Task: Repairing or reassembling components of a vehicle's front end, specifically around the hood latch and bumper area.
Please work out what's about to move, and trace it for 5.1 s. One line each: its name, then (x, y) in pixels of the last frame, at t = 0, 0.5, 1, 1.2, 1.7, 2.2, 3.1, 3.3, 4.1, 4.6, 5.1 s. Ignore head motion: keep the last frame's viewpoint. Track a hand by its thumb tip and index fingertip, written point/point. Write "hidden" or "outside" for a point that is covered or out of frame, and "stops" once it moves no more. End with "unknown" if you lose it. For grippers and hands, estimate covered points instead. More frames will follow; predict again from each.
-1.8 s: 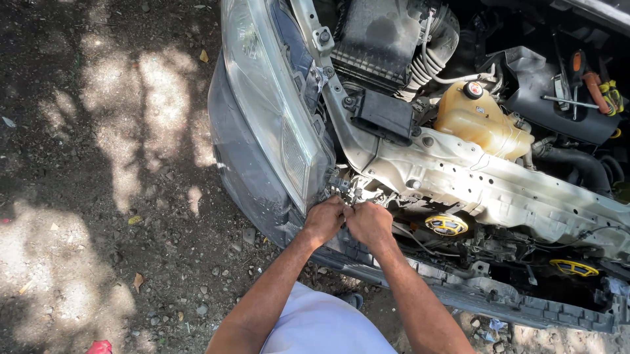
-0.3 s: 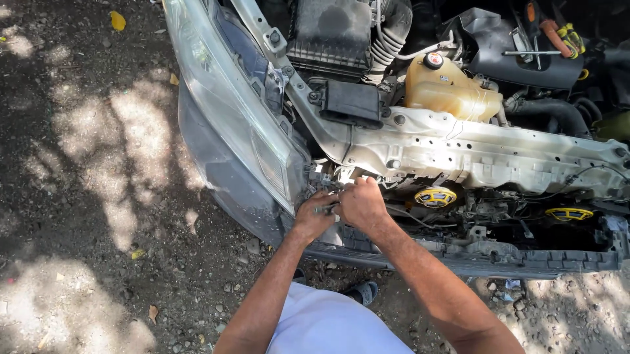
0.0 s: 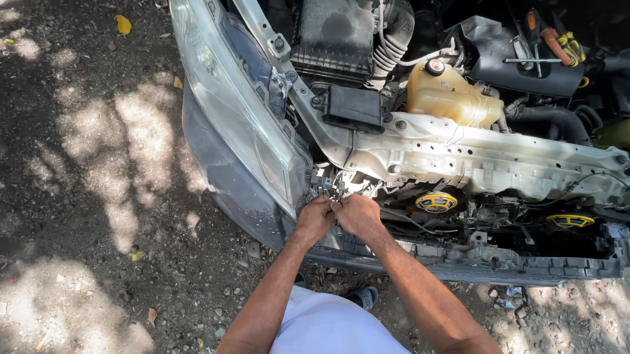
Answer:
metal socket wrench: (335, 201) (334, 203) (337, 207) (334, 202) (333, 201) (331, 208) (335, 211) (334, 217) (323, 204) (334, 199) (331, 202)
right hand: (333, 207)/(344, 213) (339, 209)/(349, 200) (342, 208)/(340, 198) (339, 208)/(339, 195) (332, 207)/(343, 215) (335, 215)/(346, 203) (340, 212)/(324, 198) (339, 211)/(325, 199) (326, 212)/(336, 207) (335, 200)/(343, 209) (340, 216)/(332, 205)

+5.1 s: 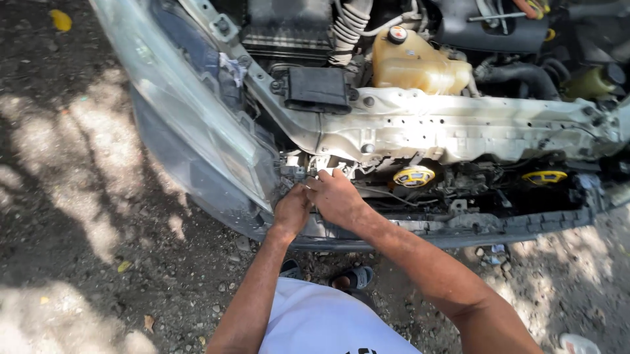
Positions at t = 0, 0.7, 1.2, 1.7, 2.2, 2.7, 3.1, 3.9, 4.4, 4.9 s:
metal socket wrench: (308, 188) (302, 189) (302, 193) (307, 202) (298, 195) (305, 188) (299, 191) (299, 195) (307, 195) (307, 204)
right hand: (317, 202)/(308, 192) (302, 195)/(310, 194) (311, 193)/(316, 191) (311, 197)/(309, 187) (304, 201)/(313, 192) (305, 188)/(318, 195) (314, 199)/(304, 192) (296, 202)/(307, 196) (308, 196)/(317, 196) (317, 208)/(309, 202)

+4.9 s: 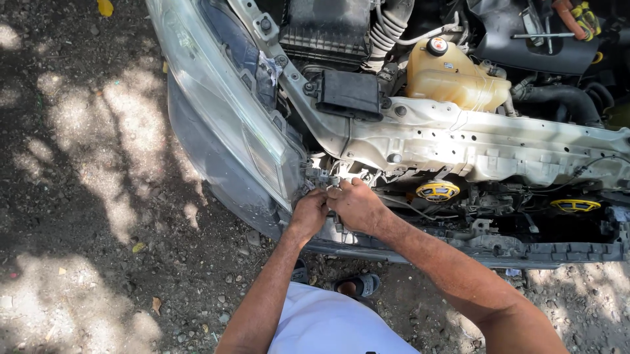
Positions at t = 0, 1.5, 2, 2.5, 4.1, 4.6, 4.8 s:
metal socket wrench: (332, 206) (324, 204) (323, 200) (327, 206) (328, 204) (330, 183) (331, 176)
left hand: (325, 205)/(331, 200) (328, 206)/(337, 197) (317, 213)/(318, 204) (328, 221)/(329, 211) (338, 207)/(341, 198) unknown
right hand: (342, 211)/(335, 204) (327, 208)/(334, 198) (333, 204)/(342, 197) (328, 203)/(336, 201) (389, 204)/(388, 194) (572, 12)/(568, 17) outside

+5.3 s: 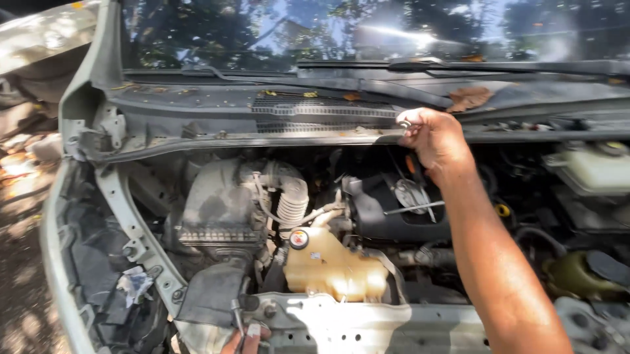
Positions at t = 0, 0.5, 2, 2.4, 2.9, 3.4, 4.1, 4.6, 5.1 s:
metal socket wrench: (239, 325) outside outside outside outside outside outside outside outside
small metal bolt: (406, 125) outside hidden hidden hidden hidden hidden hidden hidden
left hand: (254, 330)/(260, 332) outside outside outside outside outside outside outside outside
right hand: (415, 119)/(401, 122) outside outside outside outside outside outside outside outside

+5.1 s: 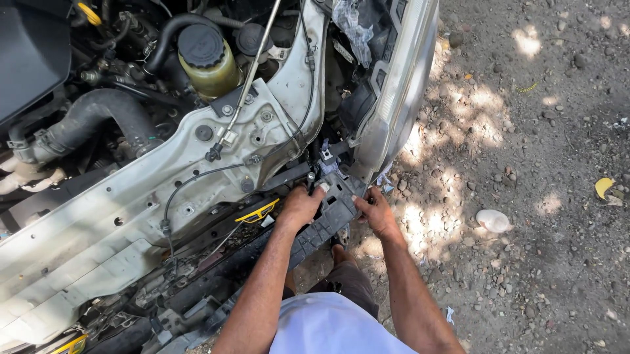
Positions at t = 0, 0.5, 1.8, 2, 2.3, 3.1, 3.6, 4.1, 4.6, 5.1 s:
metal socket wrench: (310, 183) (307, 187) (304, 207) (301, 201) (307, 204) (303, 204) (302, 203) (302, 195) (307, 195) (313, 189)
gray front bumper: (187, 334) (194, 340) (231, 305) (167, 335) (166, 342) (168, 338) (172, 346) (173, 351) outside (169, 351)
left hand: (322, 187)/(303, 189) (320, 187)/(311, 198) (324, 208)/(306, 213) (316, 206)/(297, 210) (322, 207)/(304, 213) (317, 209)/(308, 214) (319, 209)/(310, 215) (321, 207)/(314, 215) (325, 208)/(315, 220) (329, 204)/(322, 211)
right hand: (353, 196)/(360, 199) (353, 198)/(364, 202) (424, 128)/(417, 129) (409, 113)/(403, 118) (403, 109)/(396, 112) (402, 105)/(399, 110) (409, 130)/(409, 137) (356, 221)/(354, 213) (326, 204)/(323, 191) (319, 196)/(321, 186)

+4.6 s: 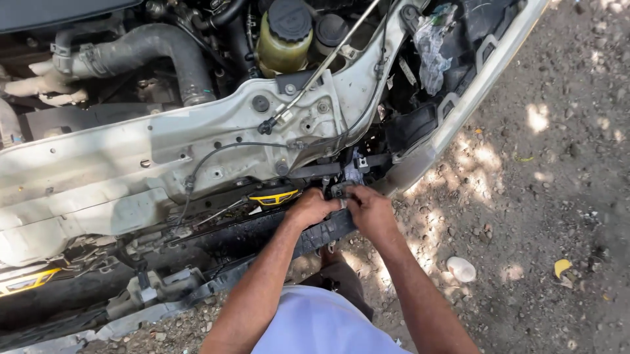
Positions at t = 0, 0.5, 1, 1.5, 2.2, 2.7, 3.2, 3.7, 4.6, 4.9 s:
metal socket wrench: (326, 188) (333, 184) (332, 183) (337, 185) (340, 182) (339, 179) (330, 180) (338, 208) (367, 192) (364, 191)
left hand: (341, 206)/(326, 215) (345, 203)/(333, 208) (345, 202)/(333, 207) (350, 205)/(336, 203) (350, 204)/(338, 203) (352, 200)/(336, 198) (345, 202)/(334, 198) (330, 220)/(321, 207) (347, 216)/(326, 193) (355, 209)/(340, 192)
right hand: (349, 202)/(348, 189) (343, 192)/(348, 183) (347, 194)/(347, 188) (347, 193)/(354, 191) (350, 188)/(361, 186) (350, 188)/(359, 187) (350, 192)/(353, 194) (333, 218)/(332, 196) (370, 198)/(375, 197) (366, 198)/(370, 191)

